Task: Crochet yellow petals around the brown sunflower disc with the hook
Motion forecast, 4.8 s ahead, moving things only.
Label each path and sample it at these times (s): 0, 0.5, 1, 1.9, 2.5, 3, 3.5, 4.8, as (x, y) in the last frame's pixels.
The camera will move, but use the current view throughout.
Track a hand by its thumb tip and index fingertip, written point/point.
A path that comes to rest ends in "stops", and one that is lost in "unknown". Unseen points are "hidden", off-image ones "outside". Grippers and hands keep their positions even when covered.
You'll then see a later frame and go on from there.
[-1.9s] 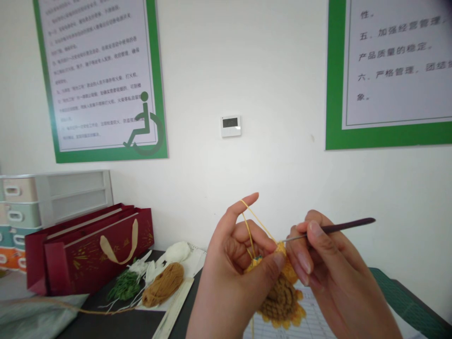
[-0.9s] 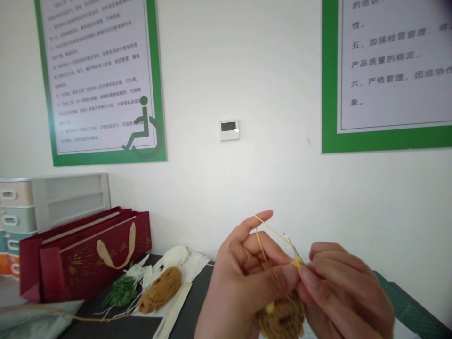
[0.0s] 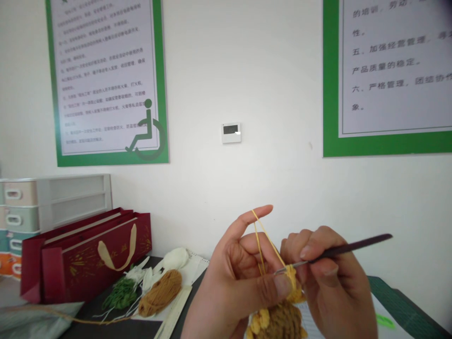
dark purple crochet hook: (333, 252) (302, 243) (324, 236) (359, 286) (308, 280) (317, 235) (339, 300) (351, 301)
brown and yellow crochet sunflower: (278, 315) (270, 287) (263, 300) (261, 300) (273, 294) (268, 292) (279, 316) (284, 319)
yellow yarn strand: (267, 234) (265, 234) (259, 229) (260, 235) (256, 226) (259, 229) (276, 240) (279, 241)
left hand: (299, 281)/(271, 208) (297, 267)/(273, 215) (288, 257)/(263, 215) (288, 264)/(261, 218) (290, 250)/(253, 209) (293, 257)/(259, 206) (306, 281)/(284, 223) (311, 287)/(287, 228)
right hand: (326, 258)/(309, 263) (304, 231)/(294, 251) (303, 240)/(290, 243) (309, 272)/(295, 272) (289, 262)/(286, 279) (308, 230)/(303, 259) (307, 272)/(305, 280) (310, 278)/(309, 276)

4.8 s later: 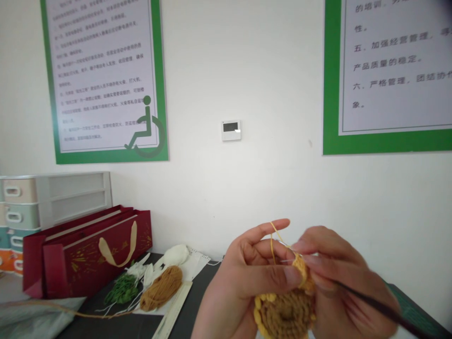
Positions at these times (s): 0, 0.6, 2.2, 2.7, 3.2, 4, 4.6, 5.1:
dark purple crochet hook: (350, 291) (342, 231) (328, 244) (344, 240) (333, 242) (320, 235) (327, 228) (344, 230)
brown and yellow crochet sunflower: (285, 309) (270, 290) (278, 280) (275, 306) (271, 284) (272, 299) (275, 285) (270, 283)
yellow yarn strand: (279, 235) (270, 235) (263, 225) (274, 238) (263, 225) (261, 228) (266, 228) (265, 230)
left hand: (311, 278)/(288, 223) (298, 260)/(274, 222) (291, 249)/(271, 211) (296, 284)/(285, 230) (293, 253)/(268, 209) (298, 262)/(261, 206) (299, 262)/(265, 210) (289, 262)/(264, 215)
right hand: (309, 270)/(309, 268) (327, 244)/(311, 243) (299, 243)/(296, 245) (334, 236)/(322, 251) (295, 242)/(287, 242) (309, 238)/(296, 246) (321, 232)/(305, 240) (324, 240)/(308, 245)

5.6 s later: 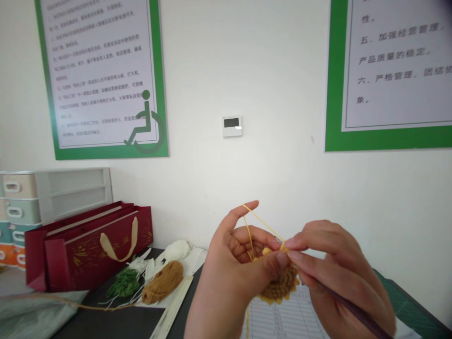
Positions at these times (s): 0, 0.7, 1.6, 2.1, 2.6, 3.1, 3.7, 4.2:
dark purple crochet hook: (335, 296) (349, 285) (317, 273) (338, 224) (321, 283) (355, 233) (314, 234) (379, 259)
brown and yellow crochet sunflower: (278, 279) (298, 289) (279, 278) (276, 272) (282, 273) (283, 298) (276, 277) (289, 298)
yellow yarn strand: (261, 221) (271, 222) (264, 219) (261, 219) (264, 214) (275, 227) (262, 222) (279, 230)
left hand: (295, 251)/(256, 204) (299, 244)/(270, 208) (302, 243)/(264, 206) (288, 242)/(260, 198) (296, 239)/(266, 201) (304, 267)/(286, 213) (296, 246)/(261, 200) (312, 270)/(288, 213)
right hand: (299, 259)/(288, 259) (299, 254)/(297, 250) (295, 248)/(292, 257) (320, 223)/(307, 238) (292, 245)/(291, 257) (346, 235)/(330, 244) (304, 224)/(301, 245) (349, 250)/(340, 253)

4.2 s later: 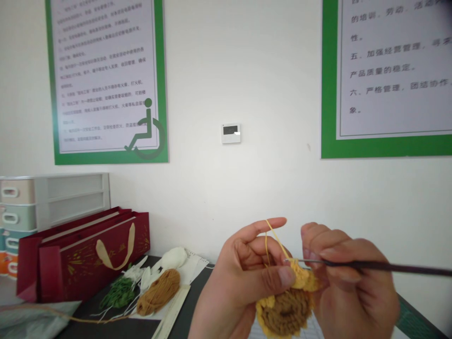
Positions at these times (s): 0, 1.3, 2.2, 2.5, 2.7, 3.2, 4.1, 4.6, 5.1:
dark purple crochet hook: (367, 266) (325, 232) (361, 258) (323, 311) (341, 284) (361, 245) (343, 240) (320, 293) (323, 238)
brown and yellow crochet sunflower: (285, 305) (280, 277) (271, 281) (271, 283) (277, 279) (266, 271) (279, 304) (274, 272) (280, 303)
yellow yarn strand: (276, 237) (270, 231) (270, 236) (263, 232) (261, 228) (262, 228) (276, 244) (267, 223) (279, 245)
left hand: (306, 276)/(284, 220) (296, 266)/(274, 219) (286, 261)/(268, 222) (294, 256)/(265, 217) (296, 252)/(264, 214) (285, 248)/(265, 217) (296, 281)/(288, 238) (291, 252)/(272, 215) (298, 279)/(291, 238)
right hand: (341, 257)/(332, 259) (315, 237)/(301, 240) (317, 254)/(305, 257) (291, 268)/(282, 271) (292, 256)/(296, 263) (318, 242)/(308, 245) (334, 239)/(320, 249) (294, 255)/(289, 267) (324, 229)/(315, 250)

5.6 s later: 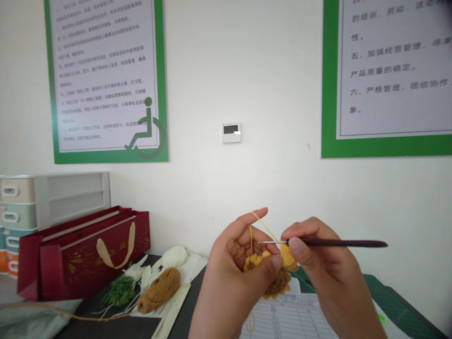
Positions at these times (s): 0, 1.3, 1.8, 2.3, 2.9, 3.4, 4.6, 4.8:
dark purple crochet hook: (325, 243) (327, 230) (357, 240) (336, 294) (336, 287) (325, 237) (308, 240) (323, 244)
brown and yellow crochet sunflower: (273, 274) (277, 277) (272, 282) (273, 270) (260, 256) (273, 270) (272, 269) (268, 264)
yellow yarn strand: (265, 227) (274, 232) (276, 238) (265, 229) (263, 226) (267, 232) (266, 233) (260, 227)
left hand: (289, 252)/(268, 212) (296, 265)/(278, 223) (290, 261)/(277, 227) (294, 253)/(269, 218) (282, 244)/(268, 217) (295, 254)/(279, 225) (297, 264)/(267, 210) (293, 252)/(260, 208)
right hand: (290, 240)/(286, 240) (315, 232)/(305, 240) (326, 251)/(315, 256) (296, 262)/(291, 264) (305, 257)/(298, 259) (302, 233)/(296, 238) (297, 233)/(299, 256) (300, 242)/(300, 249)

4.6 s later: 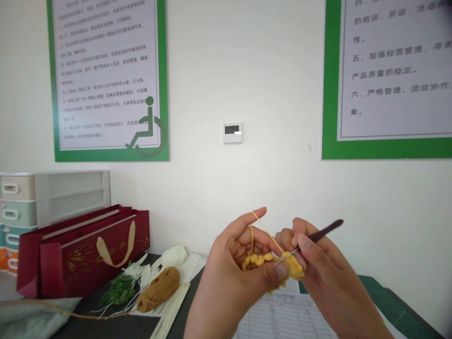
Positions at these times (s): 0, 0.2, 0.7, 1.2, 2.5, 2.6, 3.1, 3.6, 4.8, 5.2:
dark purple crochet hook: (309, 241) (325, 246) (347, 243) (334, 255) (340, 230) (347, 232) (342, 316) (314, 296) (313, 280) (360, 282)
brown and yellow crochet sunflower: (274, 270) (270, 265) (276, 293) (267, 264) (271, 273) (271, 274) (270, 279) (270, 265) (273, 275) (281, 280)
yellow yarn strand: (268, 234) (261, 228) (276, 240) (263, 228) (274, 234) (275, 235) (270, 232) (266, 224) (270, 228) (274, 226)
left hand: (299, 265)/(268, 211) (295, 254)/(262, 209) (298, 282)/(287, 229) (295, 256)/(271, 214) (295, 267)/(274, 222) (295, 266)/(273, 223) (296, 268)/(272, 221) (295, 247)/(266, 212) (300, 255)/(269, 207) (298, 258)/(272, 208)
right hand: (299, 234)/(301, 257) (301, 243)/(302, 251) (332, 245)/(322, 249) (289, 245)/(291, 247) (323, 237)/(312, 239) (324, 239)/(314, 239) (299, 274)/(294, 284) (291, 256)/(293, 267) (306, 260)/(301, 273) (319, 261)/(316, 255)

